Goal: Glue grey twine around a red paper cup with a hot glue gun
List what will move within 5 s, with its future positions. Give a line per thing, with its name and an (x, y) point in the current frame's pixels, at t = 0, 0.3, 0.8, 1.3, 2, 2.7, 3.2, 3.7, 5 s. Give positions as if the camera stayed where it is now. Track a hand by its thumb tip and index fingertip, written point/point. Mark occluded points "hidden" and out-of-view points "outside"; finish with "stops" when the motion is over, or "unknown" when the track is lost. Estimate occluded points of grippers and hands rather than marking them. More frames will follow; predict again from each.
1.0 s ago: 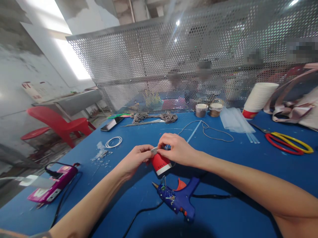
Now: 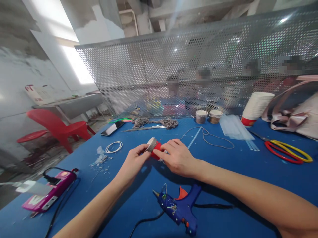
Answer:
red paper cup: (156, 149) (157, 149) (157, 150) (158, 151) (161, 152) (157, 154) (161, 156) (169, 159) (161, 144)
blue hot glue gun: (179, 208) (179, 208) (179, 208) (179, 208) (179, 208) (179, 208) (180, 210) (193, 154) (193, 163)
grey twine strand: (152, 145) (153, 145) (153, 145) (152, 144) (155, 145) (151, 148) (157, 149) (163, 151) (155, 143)
left hand: (152, 154)/(157, 150) (152, 155)/(158, 151) (154, 151)/(155, 153) (154, 149)/(156, 150) (155, 152)/(159, 147) (151, 144)/(154, 147) (155, 150)/(157, 153) (164, 160)/(165, 158) (158, 154)/(157, 151)
right hand: (161, 156)/(154, 152) (161, 156)/(154, 151) (160, 157)/(158, 154) (180, 181)/(175, 180) (187, 195)/(181, 197) (196, 205)/(177, 197) (192, 207)/(182, 200) (184, 163)/(185, 156) (182, 168)/(187, 171)

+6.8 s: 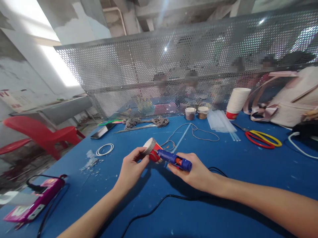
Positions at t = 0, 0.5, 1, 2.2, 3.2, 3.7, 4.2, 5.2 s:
red paper cup: (154, 151) (154, 152) (149, 147) (151, 149) (155, 161) (154, 161) (153, 162) (150, 148)
blue hot glue gun: (174, 159) (175, 158) (174, 171) (171, 187) stops
grey twine strand: (150, 147) (150, 146) (142, 142) (146, 145) (149, 151) (148, 151) (150, 151) (143, 148)
left hand: (150, 155)/(152, 153) (148, 155)/(150, 154) (143, 150)/(144, 147) (148, 154)/(150, 148) (151, 154)/(152, 154) (151, 154)/(149, 158) (146, 153)/(147, 159) (143, 146)/(144, 145)
right hand: (169, 165)/(178, 170) (170, 165)/(175, 169) (170, 182)/(176, 176) (154, 150)/(156, 152) (156, 148)/(158, 151) (155, 150)/(157, 154) (155, 151)/(157, 150) (187, 184)/(171, 181)

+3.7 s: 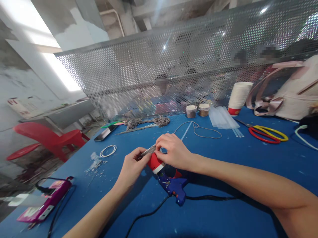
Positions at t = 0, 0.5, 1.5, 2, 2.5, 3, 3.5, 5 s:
red paper cup: (156, 161) (155, 162) (151, 148) (150, 149) (157, 154) (160, 159) (161, 160) (157, 154)
blue hot glue gun: (173, 186) (173, 186) (172, 187) (178, 185) (182, 165) (186, 157) (188, 152) (172, 158)
grey twine strand: (150, 151) (151, 151) (144, 148) (143, 150) (150, 150) (152, 154) stops
left hand: (152, 154)/(151, 158) (147, 153)/(149, 159) (144, 146)/(145, 145) (144, 147)/(145, 148) (154, 160)/(154, 148) (157, 158)/(155, 150) (156, 161)/(155, 151) (156, 159)/(158, 159)
right hand: (156, 150)/(158, 154) (156, 150)/(158, 150) (190, 183)/(174, 180) (180, 183)/(176, 179) (182, 169)/(181, 166) (184, 165)/(183, 161) (183, 161)/(182, 157) (165, 170)/(168, 163)

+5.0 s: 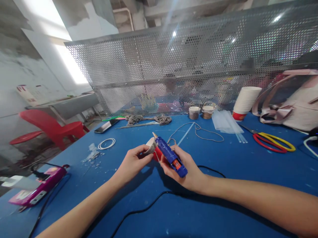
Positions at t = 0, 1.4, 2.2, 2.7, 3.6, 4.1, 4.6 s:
red paper cup: (155, 150) (156, 150) (143, 135) (142, 136) (146, 143) (145, 145) (152, 151)
blue hot glue gun: (170, 155) (167, 149) (186, 135) (182, 141) (185, 148) (186, 156) (189, 150)
grey twine strand: (151, 148) (153, 147) (139, 134) (136, 135) (140, 142) (140, 143) (146, 148)
left hand: (154, 155)/(156, 155) (160, 154)/(158, 156) (143, 141)/(144, 138) (141, 140)/(142, 137) (144, 151)/(142, 148) (143, 151)/(142, 151) (148, 155)/(149, 156)
right hand: (162, 167)/(166, 160) (162, 158)/(165, 151) (180, 144)/(184, 139) (179, 148)/(183, 145) (181, 156)/(185, 153) (183, 162)/(184, 157) (180, 154)/(183, 154)

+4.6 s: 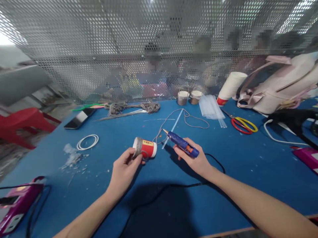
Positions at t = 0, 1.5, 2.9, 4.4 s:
red paper cup: (145, 149) (149, 154) stops
blue hot glue gun: (182, 144) (173, 168) stops
grey twine strand: (138, 147) (145, 153) stops
left hand: (143, 155)/(142, 154) (146, 162)/(150, 157) (145, 164)/(148, 162) (146, 164)/(148, 161)
right hand: (175, 150)/(177, 148) (167, 175)/(178, 179) (170, 174)/(181, 179) (169, 177)/(179, 182)

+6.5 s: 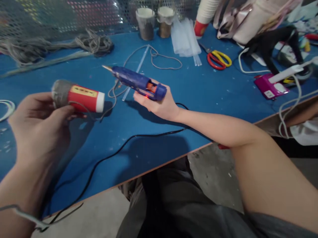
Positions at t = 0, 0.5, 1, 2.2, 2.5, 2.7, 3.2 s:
red paper cup: (79, 98) hidden hidden (120, 83) (122, 82) (121, 81) (105, 78)
blue hot glue gun: (138, 83) (129, 84) (141, 85) (149, 94) (147, 102) (148, 103) (157, 83)
grey twine strand: (62, 93) hidden hidden (111, 79) (112, 78) (111, 78) (89, 71)
right hand: (131, 98)/(137, 95) (137, 91)/(131, 92) (141, 98)/(146, 96) (146, 100)/(155, 103) (147, 107)/(152, 109) (147, 108)/(152, 110) (161, 91)/(159, 87)

